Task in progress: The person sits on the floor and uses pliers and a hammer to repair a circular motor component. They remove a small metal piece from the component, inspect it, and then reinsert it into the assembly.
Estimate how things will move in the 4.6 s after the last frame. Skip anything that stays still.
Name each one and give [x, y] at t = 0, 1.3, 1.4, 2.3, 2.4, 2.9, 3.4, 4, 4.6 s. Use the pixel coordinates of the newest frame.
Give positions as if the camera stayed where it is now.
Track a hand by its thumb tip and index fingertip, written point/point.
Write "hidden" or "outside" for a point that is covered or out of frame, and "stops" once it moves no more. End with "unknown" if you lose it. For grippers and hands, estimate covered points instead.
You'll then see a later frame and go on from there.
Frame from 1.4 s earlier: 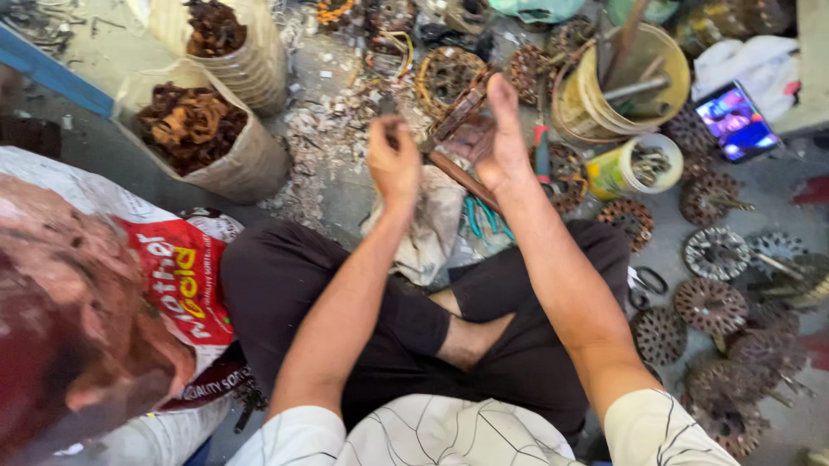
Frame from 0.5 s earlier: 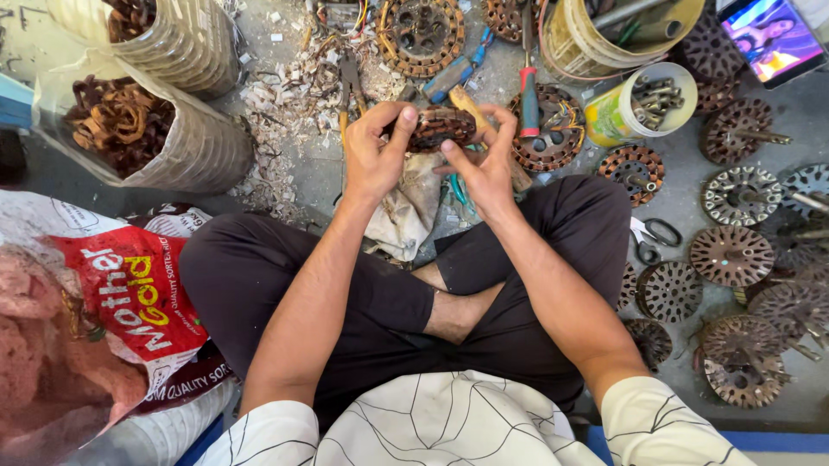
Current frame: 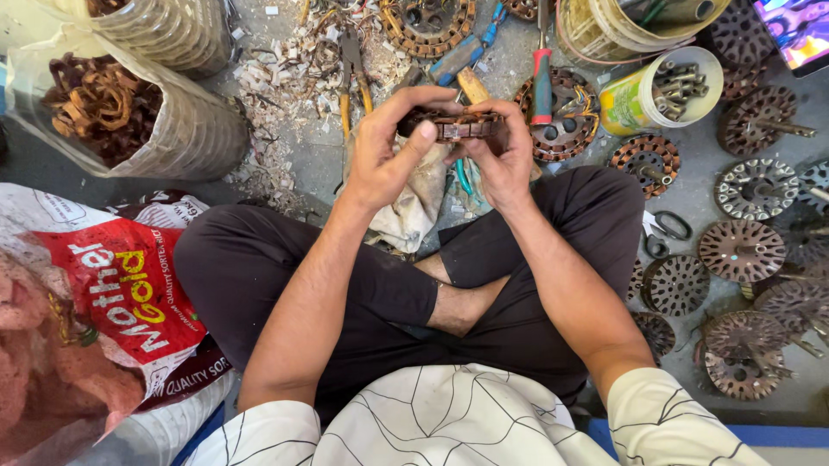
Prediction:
round copper-wound motor stator: [451, 126] [417, 146] stops
hammer with reddish-brown handle: hidden [445, 121] [448, 123] [457, 134] [459, 134] [465, 138] [466, 145] stops
chisel with red and green handle: [543, 65] [543, 65] [543, 65] [546, 53] [540, 60] [562, 93] [517, 89] [518, 107] [492, 96]
left hand: [433, 123]/[447, 92] [401, 131]/[421, 114] [401, 131]/[419, 109] [397, 122]/[408, 94] [397, 119]/[414, 100] [417, 118]/[429, 100] [405, 128]/[424, 85] [402, 129]/[427, 90] [402, 119]/[429, 90]
right hand: [471, 142]/[478, 109] [477, 146]/[487, 119] [484, 164]/[489, 137] [519, 107]/[533, 59] [515, 112]/[528, 77] [582, 64]/[646, 50] [505, 92]/[534, 60] [504, 103]/[520, 79] [461, 98]/[490, 73]

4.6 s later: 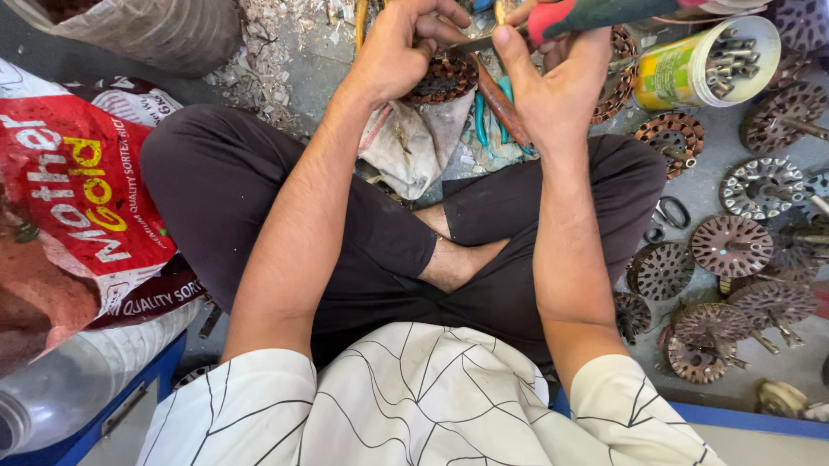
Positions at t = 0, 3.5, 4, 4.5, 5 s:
hammer with reddish-brown handle: [492, 93] [486, 88] [486, 88] [470, 68] [533, 33]
chisel with red and green handle: [563, 18] [445, 18] [433, 3] [437, 11] [457, 12]
left hand: [421, 49]/[459, 18] [450, 31]/[456, 40] [442, 26]/[454, 33] [442, 24]/[451, 25] [462, 36]/[462, 44]

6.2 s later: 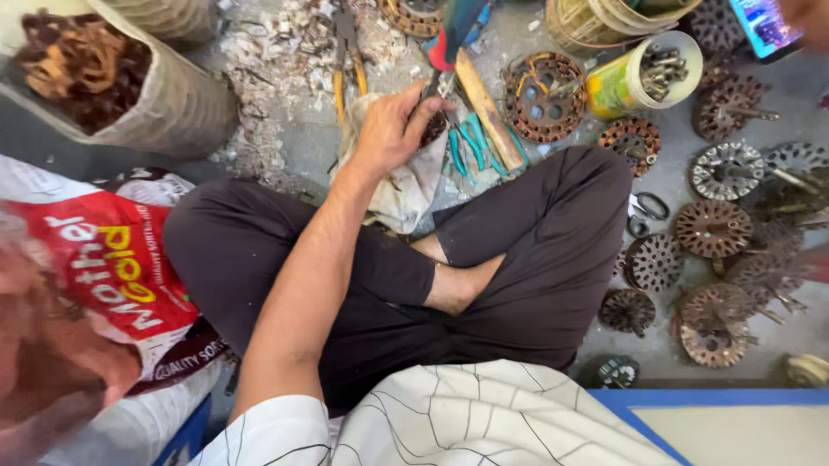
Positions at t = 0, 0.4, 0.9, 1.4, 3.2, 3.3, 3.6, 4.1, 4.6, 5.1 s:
round copper-wound motor stator: [431, 126] [431, 126] [431, 126] [431, 126] [431, 126] [431, 126] [414, 127] [430, 120] [414, 109] [431, 134]
hammer with reddish-brown handle: hidden hidden hidden hidden hidden [445, 85] [446, 90] [464, 92] [463, 91] [450, 94]
chisel with red and green handle: [444, 49] [434, 53] [414, 70] [426, 68] [404, 116] [413, 125] [479, 92] [538, 105] [520, 109] [482, 119]
left hand: [435, 99]/[442, 97] [434, 100]/[443, 94] [424, 91]/[438, 84] [430, 96]/[439, 88] [385, 78]/[407, 107] [406, 89]/[414, 119] [395, 92]/[419, 101] [417, 89]/[430, 106] [430, 92]/[436, 108] [419, 96]/[434, 115]
right hand: outside/[679, 18] [676, 6]/[674, 30] [668, 41]/[667, 67] [665, 52]/[664, 80] unknown

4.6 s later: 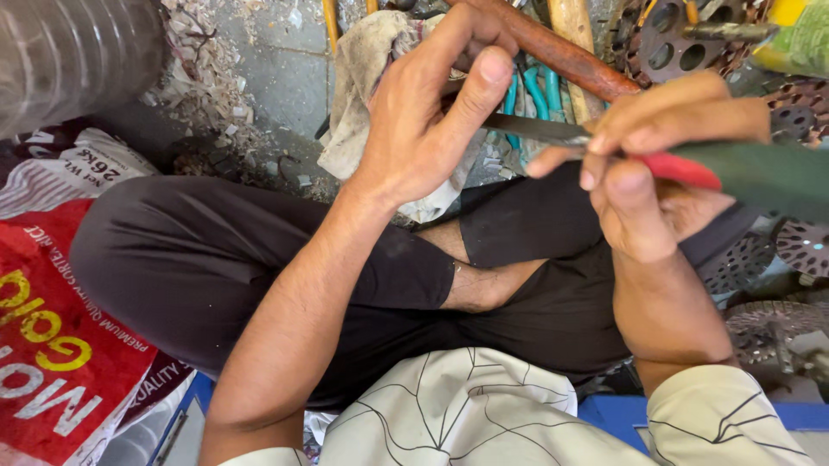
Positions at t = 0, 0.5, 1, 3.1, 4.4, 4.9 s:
round copper-wound motor stator: [452, 88] [473, 116] [469, 106] [470, 80] outside [496, 79]
hammer with reddish-brown handle: [551, 49] [536, 44] [558, 51] [555, 68] [600, 72] [600, 72]
chisel with red and green handle: [661, 164] [563, 68] [689, 111] hidden outside outside
left hand: [488, 66]/[493, 61] [465, 50]/[486, 59] [481, 44]/[488, 65] [506, 50]/[473, 11] outside outside
right hand: [635, 167]/[649, 130] [666, 8]/[655, 4] [695, 112]/[703, 80] outside [502, 69]/outside [504, 116]/[442, 78]

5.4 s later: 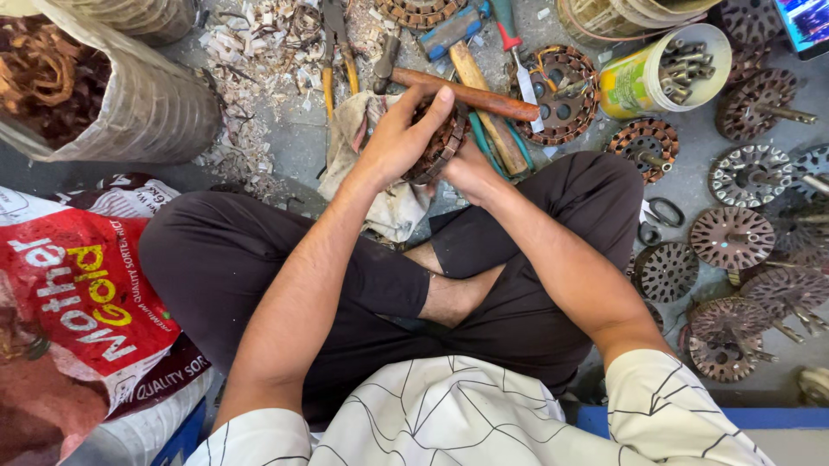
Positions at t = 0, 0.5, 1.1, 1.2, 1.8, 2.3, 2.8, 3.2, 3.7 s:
round copper-wound motor stator: [438, 137] [454, 121] [419, 99] [415, 100] [436, 107] [370, 100] [376, 71] [404, 60] [298, 55]
left hand: [447, 96]/[444, 91] [446, 88]/[445, 85] [382, 56]/[427, 69] [382, 55]/[417, 62] [380, 57]/[405, 57] [320, 60]/[392, 16] [326, 36]/[397, 28] [358, 17]/[419, 34] [230, 46]/[296, 14]
right hand: [417, 154]/[412, 147] [440, 143]/[433, 139] [438, 140]/[434, 113] [432, 138]/[430, 113] [451, 154]/[465, 48] [368, 177]/[406, 85] [390, 147]/[401, 127] [411, 113]/[413, 94] [381, 78]/[396, 54]

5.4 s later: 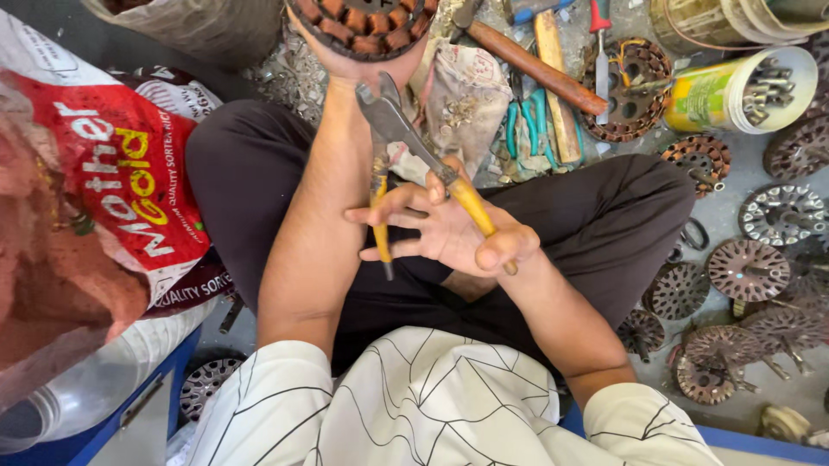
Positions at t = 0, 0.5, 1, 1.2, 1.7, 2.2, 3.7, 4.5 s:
round copper-wound motor stator: hidden [362, 26] [380, 43] [375, 33] [374, 28] [384, 28] [402, 45] [358, 37]
right hand: [489, 261]/[446, 208] [492, 213]/[440, 192] [419, 199]/[410, 228] [418, 191]/[411, 210] [434, 205]/[392, 212] [454, 200]/[414, 209] [401, 205]/[416, 222] [427, 198]/[435, 202]

